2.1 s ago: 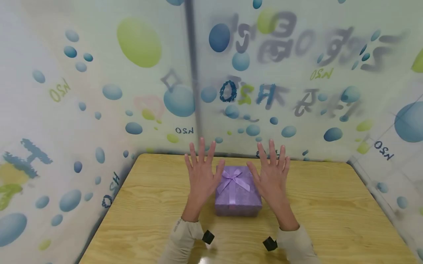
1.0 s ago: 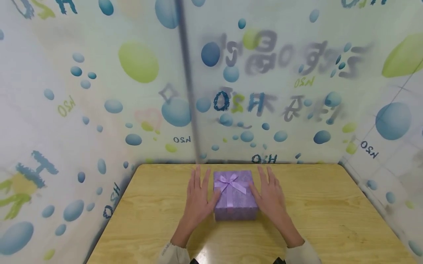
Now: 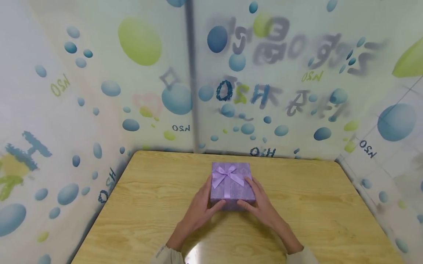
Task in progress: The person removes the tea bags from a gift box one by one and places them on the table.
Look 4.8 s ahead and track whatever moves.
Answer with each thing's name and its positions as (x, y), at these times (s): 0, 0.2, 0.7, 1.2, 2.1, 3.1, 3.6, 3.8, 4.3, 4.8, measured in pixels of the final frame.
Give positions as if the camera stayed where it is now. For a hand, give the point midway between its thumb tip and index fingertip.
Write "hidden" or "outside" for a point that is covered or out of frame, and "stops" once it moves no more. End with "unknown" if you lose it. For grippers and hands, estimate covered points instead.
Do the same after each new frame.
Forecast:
purple gift box lid with ribbon bow: (232, 182) (232, 182) (232, 182) (233, 182) (232, 182) (232, 178) (231, 175) (229, 174) (224, 175) (215, 174)
left hand: (214, 187) (214, 188) (214, 189) (215, 186) (215, 185) (214, 182) (212, 180) (211, 179) (207, 179) (199, 179)
right hand: (239, 188) (241, 189) (240, 190) (240, 186) (240, 185) (239, 183) (238, 181) (237, 180) (231, 181) (222, 180)

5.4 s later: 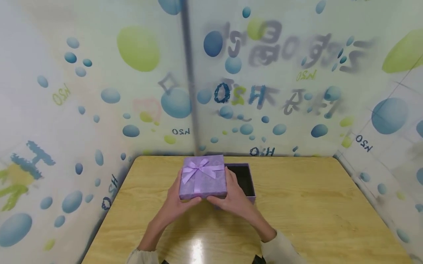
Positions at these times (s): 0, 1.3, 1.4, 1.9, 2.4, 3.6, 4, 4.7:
purple gift box lid with ribbon bow: (204, 176) (182, 180) (180, 180) (176, 184) (176, 186) stops
left hand: (188, 182) (166, 186) (165, 187) (162, 191) stops
right hand: (213, 181) (191, 183) (190, 184) (186, 188) (185, 190) (185, 195) stops

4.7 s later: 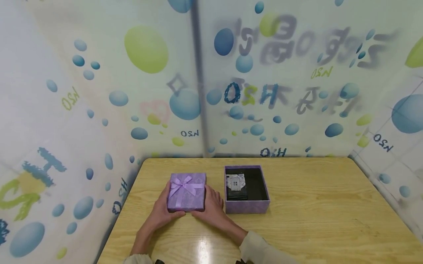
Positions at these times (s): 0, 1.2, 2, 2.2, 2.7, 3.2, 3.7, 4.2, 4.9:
left hand: (174, 196) (206, 181) (235, 181) stops
right hand: (195, 198) (223, 231) (253, 172) (249, 171) (240, 179) stops

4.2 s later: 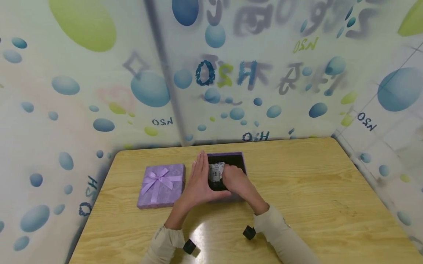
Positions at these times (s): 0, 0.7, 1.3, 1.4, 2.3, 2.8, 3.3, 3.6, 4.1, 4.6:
black and white tea bag packet: (217, 174) (216, 173) (216, 171) (216, 170) (221, 164) (231, 157) (241, 156) (243, 153) (251, 147) (254, 148)
right hand: (220, 172) (219, 173) (219, 173) (219, 173) (224, 164) (237, 158) (247, 155) (249, 151) (256, 144) (259, 145)

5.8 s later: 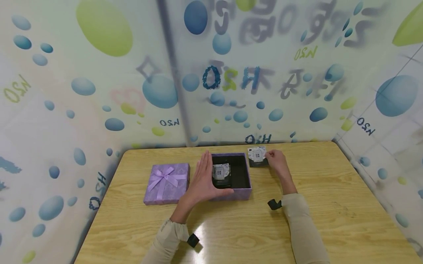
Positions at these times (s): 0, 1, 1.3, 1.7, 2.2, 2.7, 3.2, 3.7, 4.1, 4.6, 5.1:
right hand: (263, 154) (264, 156) (264, 157) (265, 160) (269, 161) (265, 154) (260, 151) (253, 150) (245, 152) (236, 156) (228, 160)

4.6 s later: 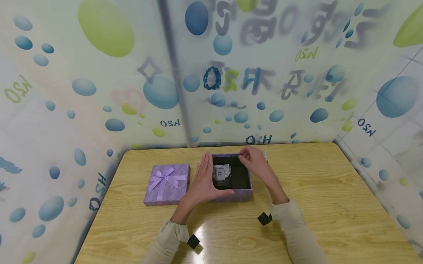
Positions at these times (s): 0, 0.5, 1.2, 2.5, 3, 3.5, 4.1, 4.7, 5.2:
right hand: (236, 156) (228, 160) (222, 171) (223, 176) stops

